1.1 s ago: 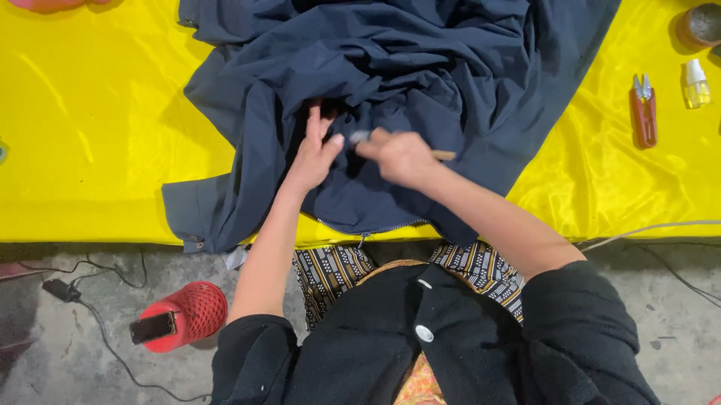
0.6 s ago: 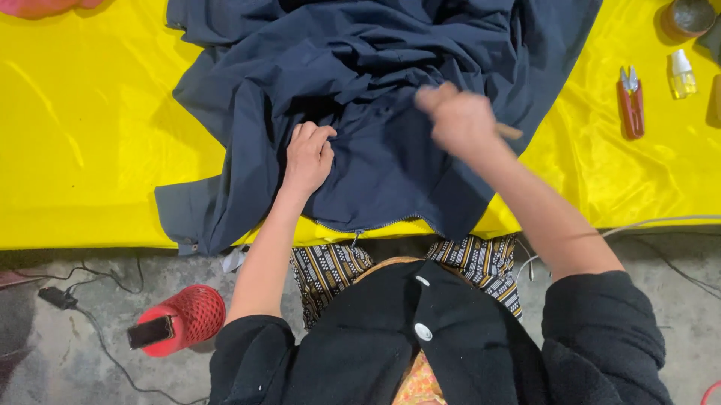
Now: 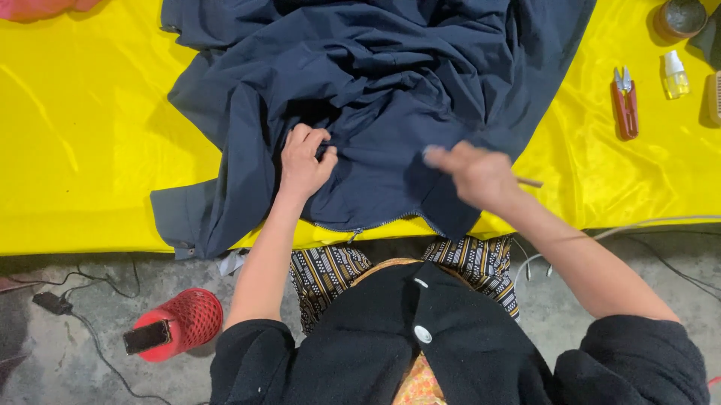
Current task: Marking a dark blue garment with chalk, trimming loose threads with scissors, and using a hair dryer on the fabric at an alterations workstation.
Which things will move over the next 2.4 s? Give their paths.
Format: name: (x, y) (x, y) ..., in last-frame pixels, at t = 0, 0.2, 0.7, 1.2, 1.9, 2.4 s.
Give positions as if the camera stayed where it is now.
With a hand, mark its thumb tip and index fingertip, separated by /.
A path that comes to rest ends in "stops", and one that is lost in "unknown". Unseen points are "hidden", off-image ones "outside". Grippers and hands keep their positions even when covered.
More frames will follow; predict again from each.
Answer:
small wooden-handled brush: (482, 169) (497, 138) (438, 121) (390, 136) (422, 191) (430, 184)
left hand: (333, 152)/(330, 139) (356, 175)/(340, 126) (360, 186)/(337, 122) (326, 139)/(323, 113) (325, 136)/(321, 134) (321, 133)/(319, 134)
right hand: (454, 163)/(433, 155) (462, 133)/(440, 120) (403, 120)/(384, 106) (366, 131)/(345, 121) (393, 207)/(368, 206) (399, 202)/(371, 205)

